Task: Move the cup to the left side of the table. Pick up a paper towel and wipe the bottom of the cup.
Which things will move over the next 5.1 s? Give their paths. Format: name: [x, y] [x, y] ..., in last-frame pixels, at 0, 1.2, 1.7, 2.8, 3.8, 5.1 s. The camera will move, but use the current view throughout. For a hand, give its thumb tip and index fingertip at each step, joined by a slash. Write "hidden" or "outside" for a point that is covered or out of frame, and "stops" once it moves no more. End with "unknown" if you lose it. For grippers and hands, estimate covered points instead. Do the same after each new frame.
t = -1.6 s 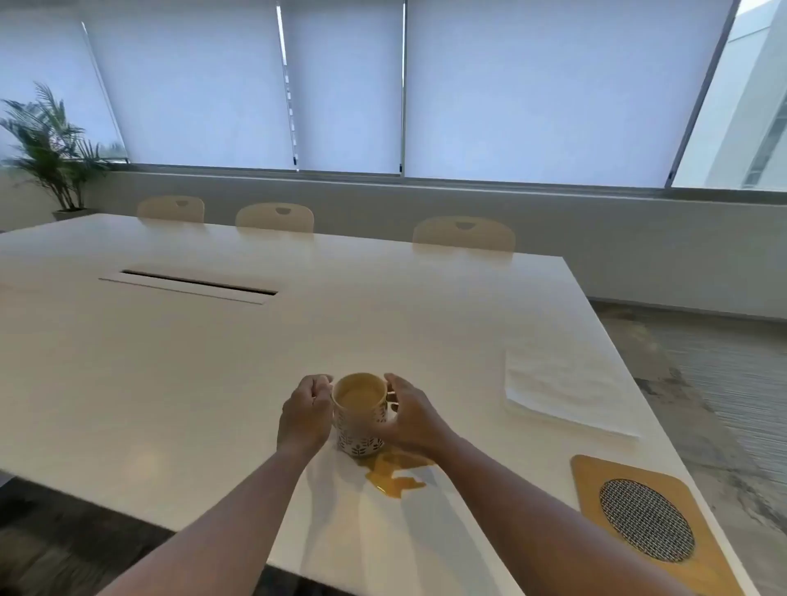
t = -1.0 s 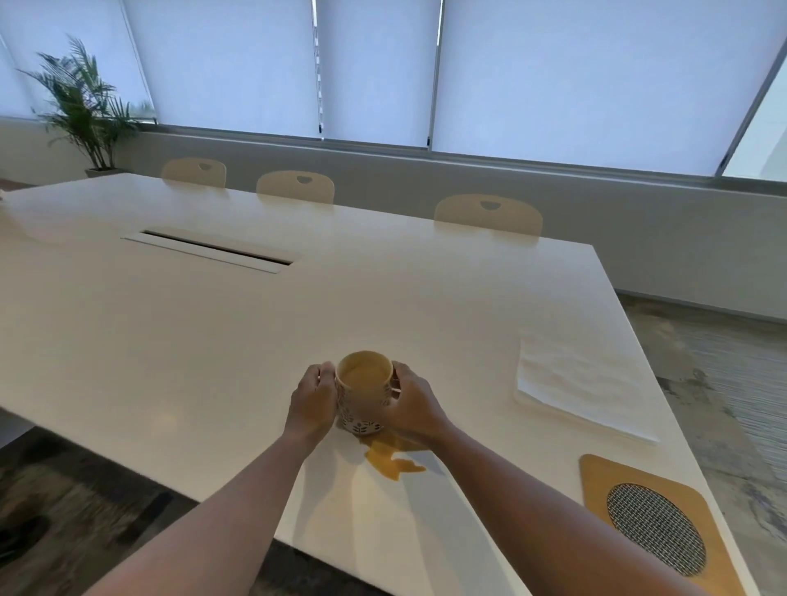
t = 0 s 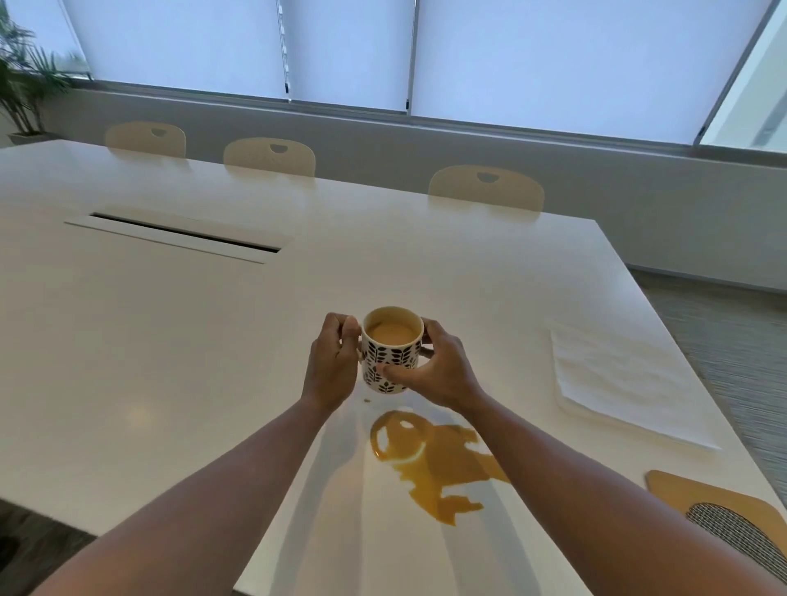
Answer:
white mug with black leaf pattern: [391, 350] [373, 336] stops
white paper towel: [625, 386] [625, 386] [625, 386] [625, 386] [604, 377] [555, 374]
left hand: [350, 318]/[355, 335] [335, 307]/[347, 313] [375, 248]/[385, 248] [545, 350]/[545, 355] [550, 379]/[560, 367] [592, 353]/[580, 339]
right hand: [380, 368]/[404, 323] [366, 355]/[388, 313] [409, 322]/[438, 291] [580, 386]/[593, 375] [615, 368]/[613, 372] [612, 314]/[608, 319]

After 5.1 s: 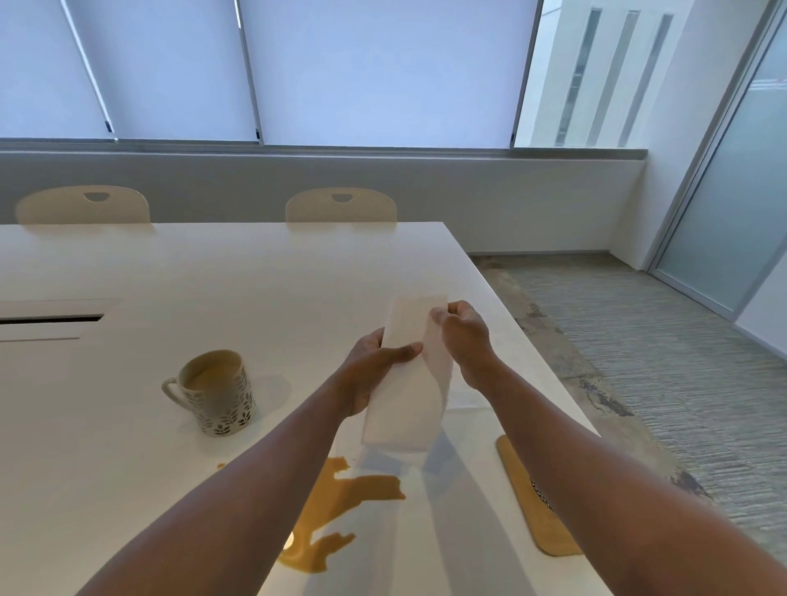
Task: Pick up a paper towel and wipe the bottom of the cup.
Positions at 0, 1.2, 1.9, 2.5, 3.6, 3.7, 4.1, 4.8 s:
white mug with black leaf pattern: [218, 392] [218, 392] [218, 392] [218, 392] [211, 392] [208, 393] [209, 392] [194, 352]
white paper towel: [409, 375] [385, 383] [362, 362] [304, 363] [269, 381] [270, 383] [268, 390] [271, 363]
left hand: [424, 349]/[417, 338] [345, 369]/[360, 358] [345, 344]/[332, 321] [191, 285]/[187, 285] [174, 358]/[199, 373] [179, 355]/[188, 372] [193, 364]/[192, 376] [179, 321]/[182, 330]
right hand: [437, 308]/[436, 314] [407, 377]/[399, 370] [356, 342]/[366, 336] [309, 359]/[303, 340] [252, 406]/[266, 390] [252, 407]/[265, 393] [253, 402]/[262, 392] [251, 378]/[254, 364]

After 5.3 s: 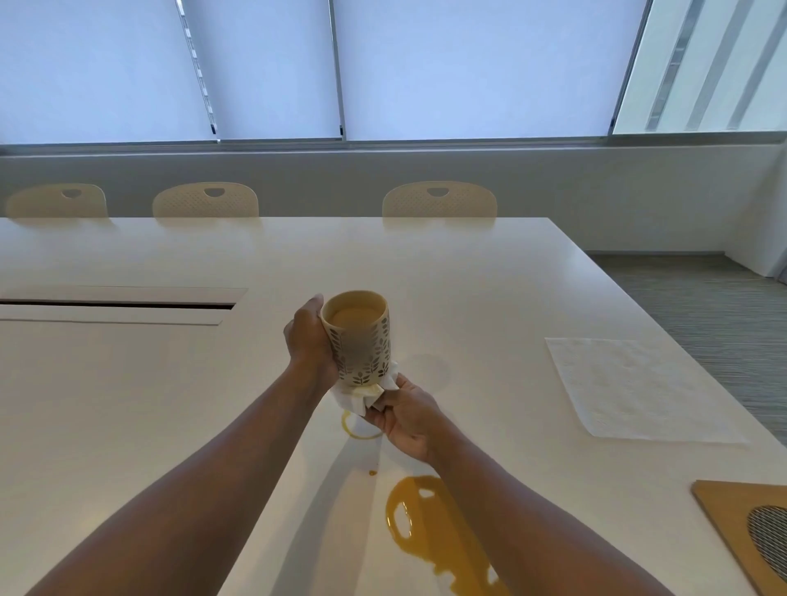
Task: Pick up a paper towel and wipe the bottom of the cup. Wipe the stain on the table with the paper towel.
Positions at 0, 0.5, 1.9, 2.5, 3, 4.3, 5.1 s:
white mug with black leaf pattern: [358, 338] [370, 333] [370, 327] [362, 324] [373, 328] [358, 329] [342, 332]
white paper towel: [366, 392] [407, 355] [384, 381] [361, 387] [402, 367] [381, 389] [381, 359]
left hand: [328, 300]/[335, 311] [341, 296]/[346, 308] [346, 296]/[344, 303] [338, 298]/[347, 295] [347, 299]/[355, 297] [336, 302]/[341, 300] [315, 308]/[316, 309]
right hand: [365, 406]/[357, 371] [384, 376]/[389, 354] [372, 362]/[371, 342] [370, 385]/[356, 364] [387, 365]/[379, 347] [388, 378]/[370, 367] [379, 357]/[379, 347]

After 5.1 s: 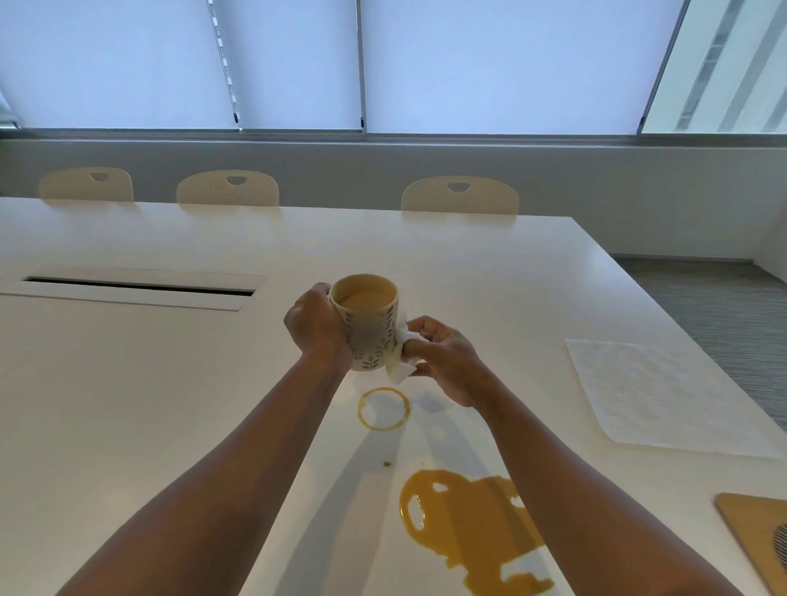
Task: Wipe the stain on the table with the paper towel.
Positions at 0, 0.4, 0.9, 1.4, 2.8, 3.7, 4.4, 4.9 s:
white mug with black leaf pattern: [366, 322] [356, 328] [347, 323] [343, 326] [348, 337] [368, 364] stops
white paper towel: [400, 351] [385, 381] [360, 394] [402, 381] [375, 432] [423, 394] [381, 457] [428, 469]
left hand: [337, 298]/[338, 299] [328, 308]/[325, 312] [320, 303]/[317, 305] [312, 305]/[312, 304] [317, 320]/[320, 317] [338, 346]/[342, 349] [325, 339]/[336, 364] [317, 384]/[323, 384]
right hand: [398, 350]/[398, 340] [406, 383]/[398, 379] [373, 402]/[363, 389] [422, 383]/[407, 377] [400, 425]/[373, 431] [445, 390]/[430, 391] [404, 454]/[381, 450] [449, 451]/[424, 467]

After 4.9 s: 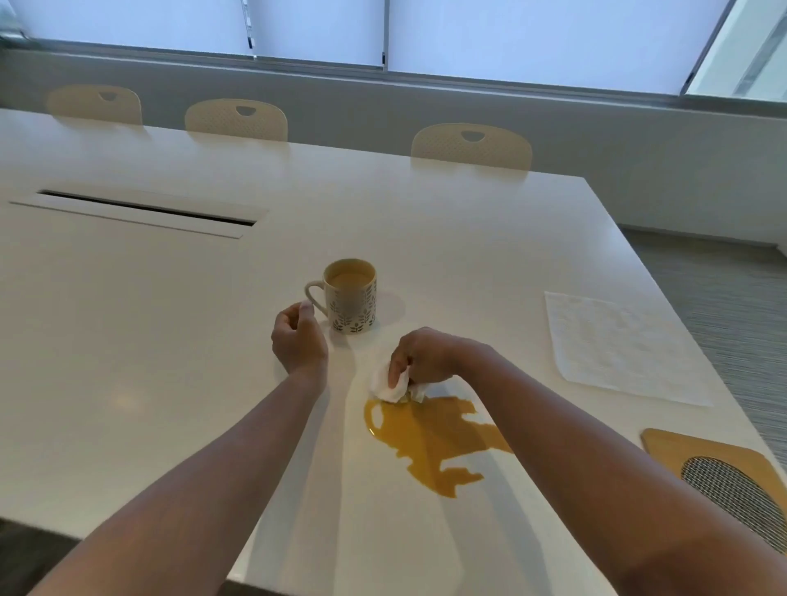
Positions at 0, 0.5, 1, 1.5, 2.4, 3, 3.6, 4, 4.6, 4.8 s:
white paper towel: [393, 385] [405, 395] [363, 415] [415, 416] [451, 439] [417, 450] [509, 474] [437, 485] [422, 403] [468, 406]
left hand: [303, 304]/[309, 306] [306, 359]/[318, 346] [317, 376]/[324, 354] [318, 374]/[328, 352] [321, 375]/[330, 352] [321, 372]/[329, 352] [321, 373]/[328, 353] [319, 373]/[329, 356] stops
right hand: [414, 372]/[390, 383] [412, 392]/[407, 380] [392, 420]/[366, 405] [446, 399]/[418, 417] [451, 418]/[456, 438] [450, 434]/[420, 455] [515, 467]/[508, 461] [419, 486]/[429, 471] [416, 395]/[435, 385] [460, 397]/[468, 383]

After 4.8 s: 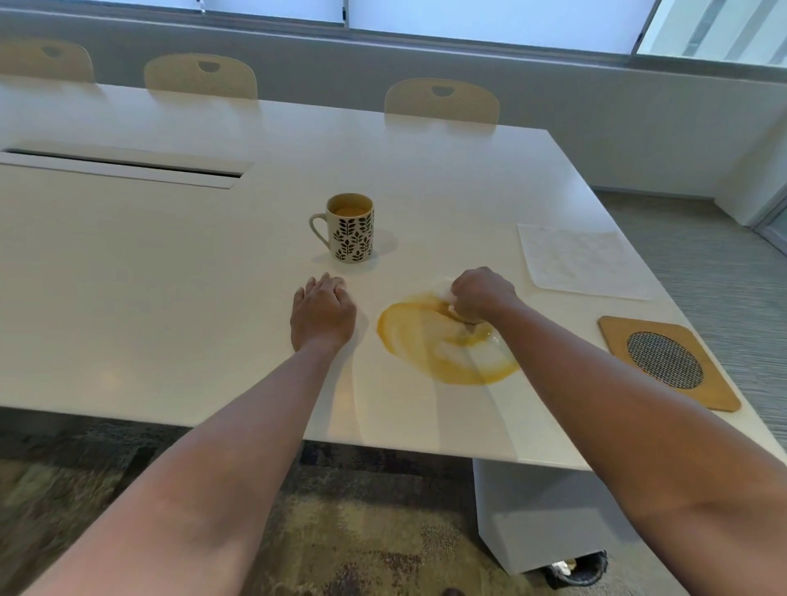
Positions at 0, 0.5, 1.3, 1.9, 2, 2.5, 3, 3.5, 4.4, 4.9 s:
white paper towel: [460, 310] [527, 354] [378, 334] [498, 331] [504, 356] [413, 323] [428, 314] [492, 378] [394, 273] [426, 278]
right hand: [454, 302]/[459, 293] [528, 353]/[530, 352] [394, 330]/[375, 329] [488, 320]/[496, 325] [499, 342]/[500, 348] [417, 305]/[424, 313] [447, 314]/[431, 316] [491, 362]/[493, 369] [394, 281]/[395, 270] [427, 299]/[428, 277]

